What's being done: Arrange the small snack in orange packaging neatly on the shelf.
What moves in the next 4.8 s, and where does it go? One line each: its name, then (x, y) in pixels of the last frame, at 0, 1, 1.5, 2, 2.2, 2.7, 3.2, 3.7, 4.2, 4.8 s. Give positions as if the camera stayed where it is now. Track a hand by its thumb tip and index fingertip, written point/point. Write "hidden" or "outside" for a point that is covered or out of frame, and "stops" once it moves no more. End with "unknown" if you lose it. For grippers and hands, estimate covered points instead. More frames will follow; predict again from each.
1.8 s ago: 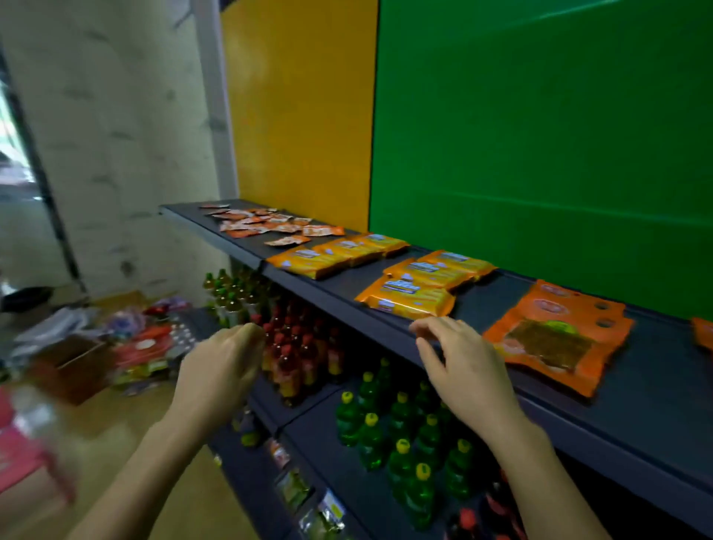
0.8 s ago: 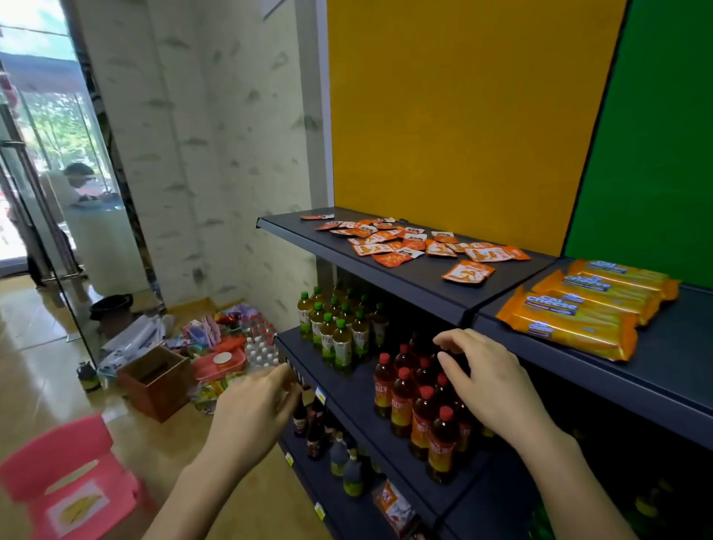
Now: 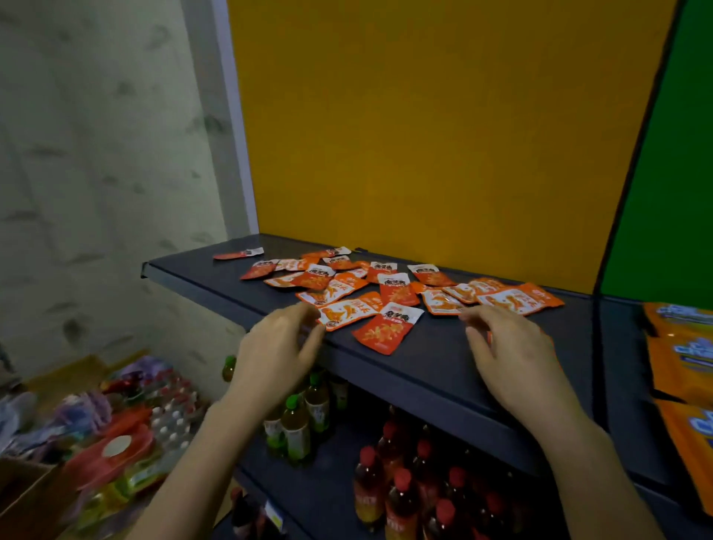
small orange snack packet: hidden (515, 343) (537, 284) (515, 294) (518, 293) (504, 287) (499, 288) (551, 271) (547, 280) (546, 285)
small orange snack packet: (481, 288) (481, 288) (481, 288) (481, 288) (481, 288) (467, 269) (464, 269) (506, 252) (505, 256) (491, 258)
small orange snack packet: (348, 311) (337, 284) (434, 282) (443, 293) (446, 290) (440, 281) (435, 280) (462, 259) (492, 290) (485, 287)
small orange snack packet: (441, 301) (441, 301) (441, 301) (441, 301) (441, 301) (429, 304) (417, 301) (437, 283) (466, 306) (452, 299)
small orange snack packet: hidden (467, 283) (467, 283) (467, 283) (467, 283) (467, 283) (467, 283) (467, 283) (477, 285) (490, 288)
left hand: (325, 320)/(320, 314) (350, 279)/(334, 261) (436, 277)/(424, 273) (447, 286)/(420, 268) (450, 286)/(432, 259) (441, 280)/(436, 262) (437, 275)/(433, 266) (465, 258)/(460, 257) (494, 283)/(469, 272) (485, 288)/(473, 263)
right hand: (468, 320)/(455, 307) (491, 329)/(547, 304) (523, 271)/(560, 278) (504, 288)/(546, 282) (505, 288)/(529, 288) (498, 281)/(509, 284) (486, 286)/(514, 286) (534, 260)/(555, 267) (537, 265)/(561, 272) (535, 270)/(561, 272)

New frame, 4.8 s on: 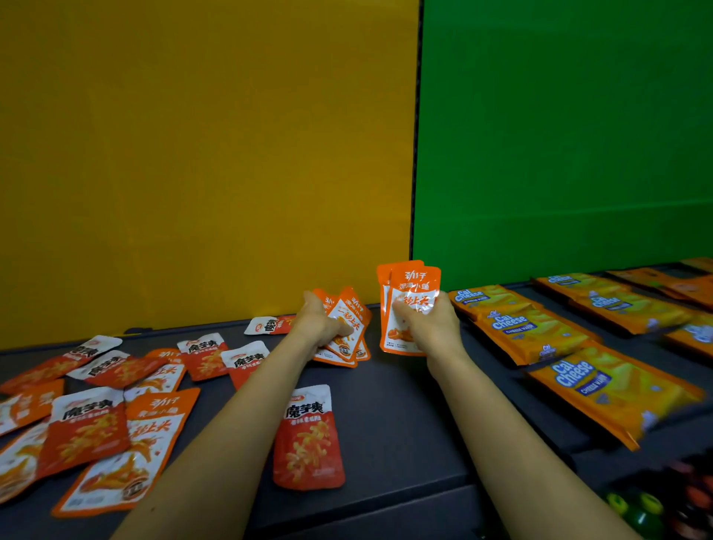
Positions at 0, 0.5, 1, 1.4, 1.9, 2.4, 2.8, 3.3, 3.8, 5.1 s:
small orange snack packet: (412, 308) (581, 307) outside outside outside outside outside outside outside outside
small orange snack packet: (385, 303) (589, 296) outside outside outside outside outside outside outside outside
small orange snack packet: (344, 326) (409, 264) outside outside outside outside outside outside outside outside
small orange snack packet: (334, 356) (414, 325) outside outside outside outside outside outside outside outside
small orange snack packet: (362, 328) (448, 291) outside outside outside outside hidden hidden hidden outside
left hand: (353, 329)/(325, 305) (424, 266)/(411, 257) outside outside outside outside outside outside outside outside
right hand: (398, 297)/(411, 292) (549, 290)/(549, 277) outside outside outside outside outside outside outside outside

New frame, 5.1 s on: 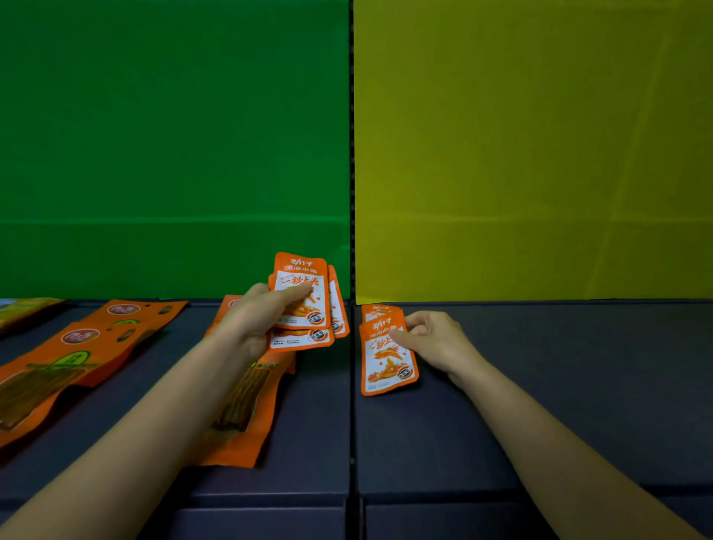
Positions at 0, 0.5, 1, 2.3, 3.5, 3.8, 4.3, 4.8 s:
small orange snack packet: (301, 291) (302, 298) (345, 321) (407, 437) stops
small orange snack packet: (299, 338) (297, 347) (312, 364) (320, 322) (458, 309) (460, 308) (452, 314) hidden
small orange snack packet: (338, 303) (338, 312) hidden (357, 310) (479, 355) (488, 349) (484, 356) (495, 362)
left hand: (317, 289)/(313, 297) (319, 295)/(312, 304) (349, 313)/(345, 314) (338, 299)/(333, 310) (477, 323)/(462, 328) (481, 324)/(459, 339) (482, 335)/(437, 348) (335, 329)/(316, 338)
right hand: (386, 330)/(394, 328) (396, 328)/(416, 325) (343, 302)/(356, 309) (404, 351)/(420, 341) (464, 307)/(481, 324) (467, 306)/(478, 317) (473, 304)/(477, 316) (446, 290)/(437, 294)

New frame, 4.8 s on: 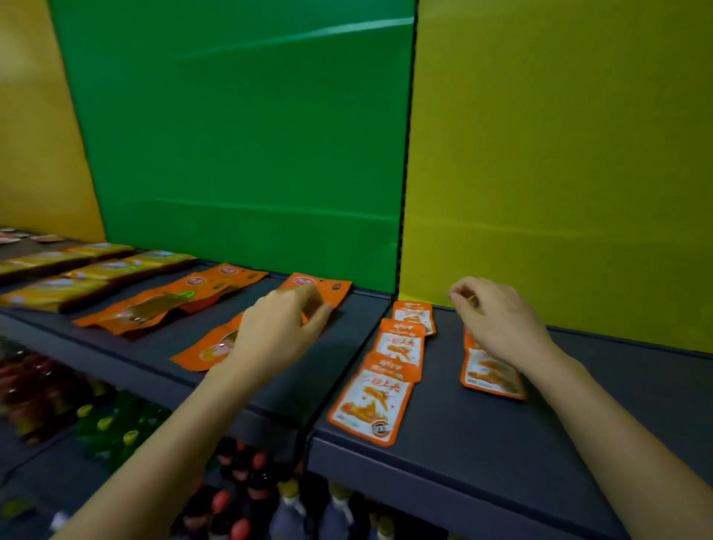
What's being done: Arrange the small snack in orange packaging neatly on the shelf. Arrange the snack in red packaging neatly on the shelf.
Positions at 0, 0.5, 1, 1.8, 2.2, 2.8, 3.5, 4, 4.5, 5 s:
left hand: (333, 300)/(321, 306) outside outside outside outside outside outside outside outside outside
right hand: (452, 290)/(448, 294) (47, 391)/(47, 379) outside outside outside outside outside outside outside outside

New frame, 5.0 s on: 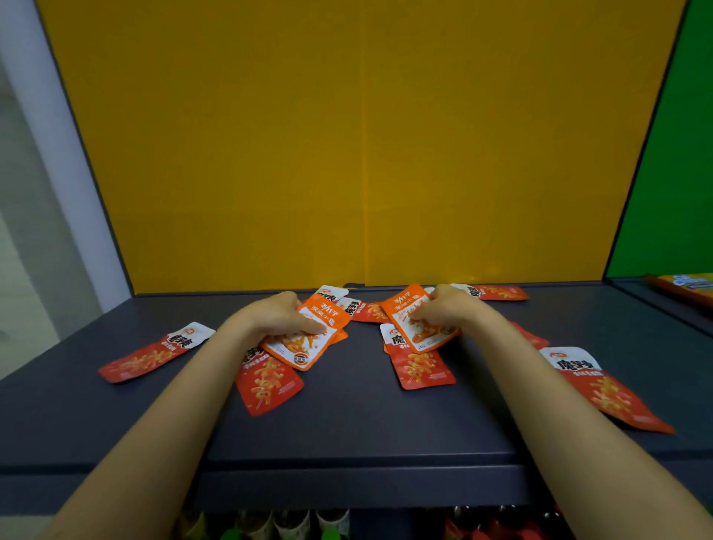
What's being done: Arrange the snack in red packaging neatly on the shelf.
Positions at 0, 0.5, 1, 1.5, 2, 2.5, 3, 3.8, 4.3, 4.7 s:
small orange snack packet: (419, 318) (416, 314) (424, 300) (450, 262) (691, 284) hidden hidden hidden hidden outside
small orange snack packet: hidden hidden (388, 299) (419, 268) (615, 261) outside hidden hidden hidden outside
small orange snack packet: (306, 332) (308, 317) (309, 312) (303, 302) (408, 260) outside outside outside outside outside
small orange snack packet: (338, 335) (283, 352) (298, 352) (305, 344) (419, 315) outside outside outside outside outside
left hand: (329, 328)/(311, 322) (325, 309)/(313, 299) (326, 304)/(316, 299) (316, 289)/(318, 287) (417, 234)/(417, 234) outside outside outside outside outside
right hand: (412, 314)/(416, 319) (404, 314)/(422, 306) (415, 300)/(417, 295) (446, 259)/(447, 254) (667, 277)/(663, 265) outside unknown

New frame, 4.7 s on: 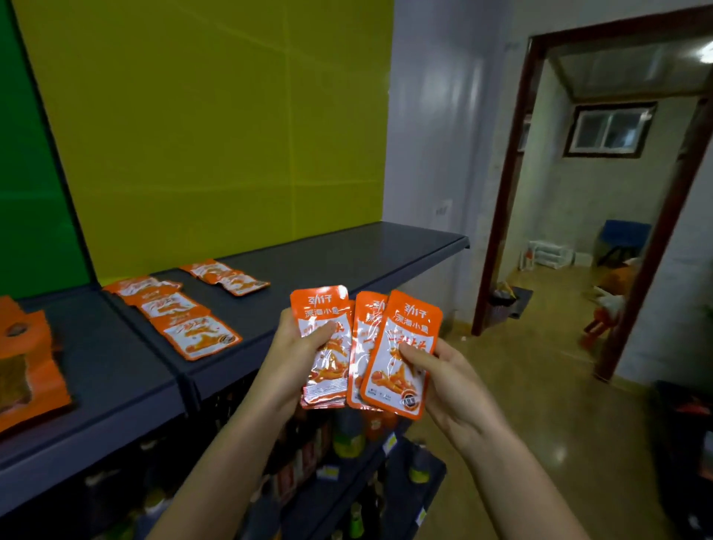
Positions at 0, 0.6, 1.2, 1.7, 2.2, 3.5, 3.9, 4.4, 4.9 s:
small orange snack packet: (401, 354) (298, 264) (270, 296) (270, 302) (266, 311) stops
small orange snack packet: (367, 347) (269, 278) (180, 291) (208, 290) (269, 252) hidden (295, 233) stops
small orange snack packet: (324, 343) (239, 272) (128, 283) (159, 277) (242, 257) (279, 252) (299, 227) (282, 256) (285, 263)
small orange snack packet: (323, 403) hidden hidden hidden hidden (286, 284) (320, 279) (319, 286) (320, 285)
left hand: (334, 316)/(325, 306) (264, 257)/(249, 247) (160, 270)/(152, 280) (194, 268)/(175, 273) (258, 238)/(254, 242) (277, 242)/(264, 241) (309, 254)/(297, 249) (310, 260)/(291, 269) (309, 265)/(296, 279)
right hand: (395, 343)/(387, 333) (287, 257)/(282, 254) (264, 279)/(271, 291) (264, 286)/(278, 284) (266, 242)/(280, 247) (277, 233)/(288, 255) (299, 220)/(302, 231) (281, 246)/(290, 259) (283, 253)/(304, 256)

